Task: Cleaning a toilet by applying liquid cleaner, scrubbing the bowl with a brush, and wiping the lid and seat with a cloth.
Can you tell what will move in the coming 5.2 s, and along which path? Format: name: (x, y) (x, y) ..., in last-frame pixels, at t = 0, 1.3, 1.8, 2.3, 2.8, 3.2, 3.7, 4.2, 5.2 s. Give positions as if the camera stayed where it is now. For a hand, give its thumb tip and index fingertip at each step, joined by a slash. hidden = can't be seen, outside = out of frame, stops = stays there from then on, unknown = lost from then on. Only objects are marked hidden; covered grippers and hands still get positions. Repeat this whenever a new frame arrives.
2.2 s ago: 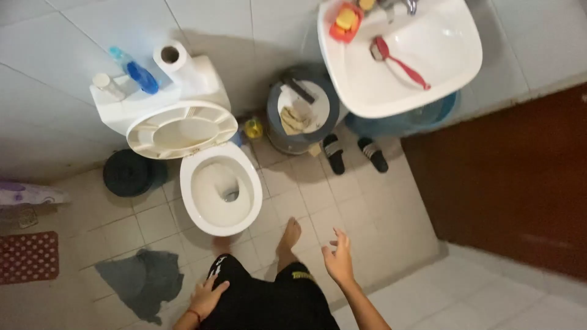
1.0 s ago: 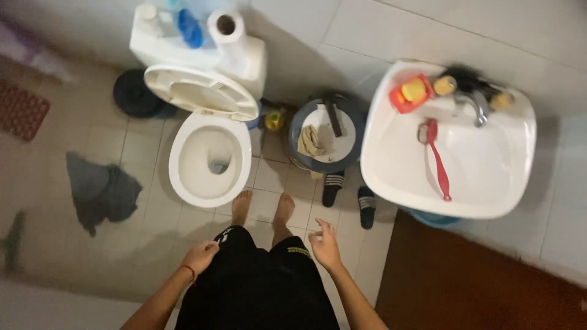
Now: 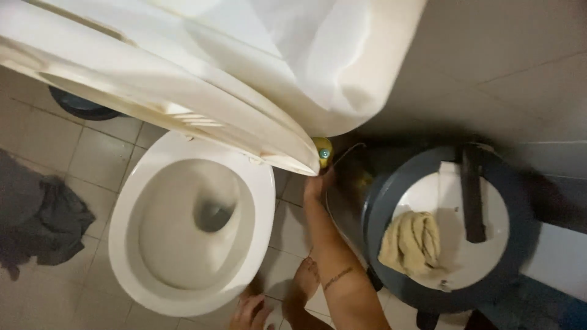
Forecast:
yellow cleaner bottle: (322, 151) hidden hidden hidden hidden hidden outside outside (184, 322)
green bottle cap: (324, 153) outside hidden hidden hidden hidden hidden hidden hidden
left hand: (276, 305)/(279, 301) outside unknown
right hand: (313, 166)/(332, 167) outside unknown

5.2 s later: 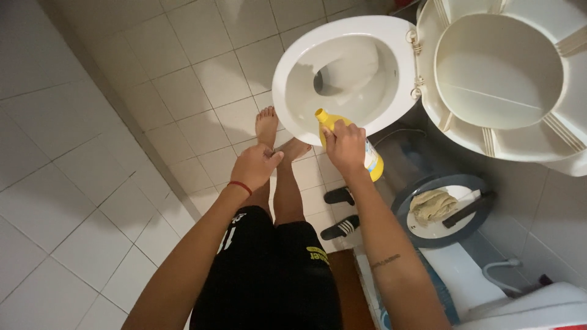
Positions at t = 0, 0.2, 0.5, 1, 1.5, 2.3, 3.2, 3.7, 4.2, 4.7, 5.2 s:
yellow cleaner bottle: (350, 145) (350, 143) (352, 138) (358, 130) (364, 127) (372, 124) (381, 130) (385, 136) (382, 144) (367, 168) (351, 178)
right hand: (325, 127)/(336, 134) (324, 124)/(335, 131) (326, 117)/(337, 124) (340, 103)/(352, 111) (352, 92)/(362, 101) (370, 85)/(378, 95) (383, 89)/(391, 102) (387, 95)/(394, 107) (388, 106)/(393, 118) (374, 133)/(378, 144) (343, 145)/(352, 155)

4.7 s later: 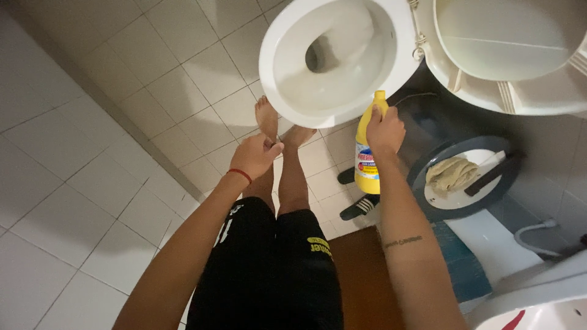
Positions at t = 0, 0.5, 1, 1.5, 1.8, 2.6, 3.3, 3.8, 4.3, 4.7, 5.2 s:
yellow cleaner bottle: (371, 146) (356, 158) (343, 147) (337, 134) (354, 140) (391, 155) (404, 142) (405, 142) (408, 134) (381, 109) (406, 90)
green bottle cap: hidden hidden hidden (334, 118) (362, 135) (425, 164) hidden hidden hidden (406, 113) (412, 93)
left hand: (282, 145)/(272, 147) (282, 145)/(272, 146) (281, 145)/(271, 147) (336, 126)/(331, 109) (357, 144)/(362, 129) (422, 128)/(431, 108) (422, 148)/(427, 138) (428, 148)/(431, 144) (423, 140)/(431, 139) (403, 123)/(416, 121) (323, 116)/(334, 111)
right hand: (374, 107)/(381, 118) (344, 125)/(356, 133) (325, 120)/(336, 126) (331, 131)/(340, 134) (348, 147)/(357, 152) (405, 168)/(405, 174) (408, 151)/(410, 153) (408, 150)/(411, 153) (413, 143)/(412, 146) (386, 118)/(387, 121) (389, 94)/(388, 97)

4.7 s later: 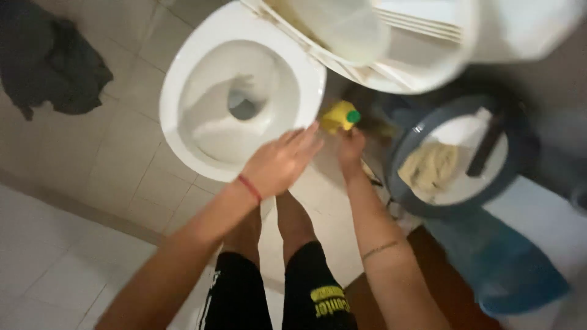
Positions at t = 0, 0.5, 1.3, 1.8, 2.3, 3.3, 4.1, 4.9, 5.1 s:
yellow cleaner bottle: (338, 117) (345, 79) hidden hidden hidden (338, 90) stops
green bottle cap: (353, 116) (356, 86) hidden hidden hidden hidden (346, 88) stops
red toilet brush with white handle: hidden hidden outside outside outside (230, 128) (238, 120) (218, 100) (247, 99)
left hand: (307, 155)/(320, 146) (247, 174)/(254, 164) (80, 156)/(101, 146) (52, 114)/(70, 108) (41, 97)/(61, 95) (72, 186)/(92, 184) (141, 217)/(154, 216) (134, 210)/(147, 209) (131, 199)/(144, 197)
right hand: (338, 129)/(342, 131) (338, 99)/(341, 101) (168, 32)/(176, 23) outside outside (235, 193)/(227, 195) (238, 147)/(240, 149) (203, 150)/(215, 141) (223, 139)/(235, 131)

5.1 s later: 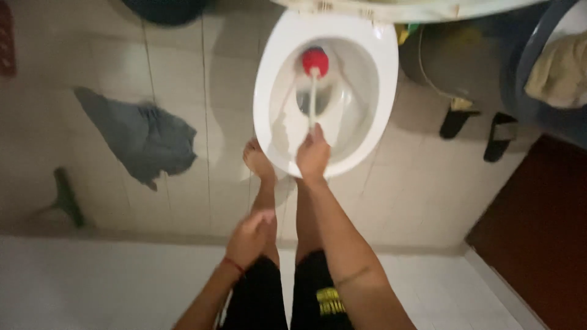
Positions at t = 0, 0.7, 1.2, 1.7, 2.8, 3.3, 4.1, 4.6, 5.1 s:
red toilet brush with white handle: (314, 86) (305, 115) (301, 108) (302, 112) (302, 139) (309, 143) (322, 149) (328, 154) (342, 92)
left hand: (267, 214)/(273, 209) (266, 226)/(273, 221) (273, 224)/(279, 218) (285, 156)/(286, 144) (274, 150)/(274, 132) (272, 150)/(273, 132) (269, 151)/(270, 134) (266, 155)/(267, 137) (267, 158)/(266, 140)
right hand: (308, 133)/(313, 121) (315, 156)/(318, 149) (316, 158)/(316, 145) (316, 159)/(309, 137) (327, 181)/(315, 165) (328, 177)/(319, 163) (351, 174)/(345, 170) (363, 170)/(357, 163) (361, 119)/(361, 122)

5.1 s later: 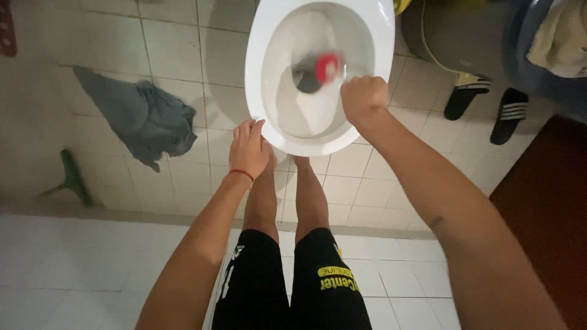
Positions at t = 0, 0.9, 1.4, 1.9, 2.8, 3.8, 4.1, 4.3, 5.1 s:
red toilet brush with white handle: (338, 73) (330, 50) (335, 54) (330, 56) (309, 51) (307, 83) (304, 74) stops
left hand: (262, 141)/(262, 123) (259, 138)/(259, 121) (256, 139)/(258, 121) (253, 139)/(253, 120) (248, 148)/(247, 128) (263, 148)/(266, 131) (271, 145)/(276, 138) (279, 146)/(283, 139) (285, 137)/(289, 129)
right hand: (357, 101)/(357, 105) (332, 103)/(332, 89) (339, 104)/(338, 94) (334, 104)/(338, 96) (306, 92)/(305, 88) (312, 87)/(318, 98) (311, 95)/(313, 92) (303, 95)/(306, 92) (302, 95)/(303, 95)

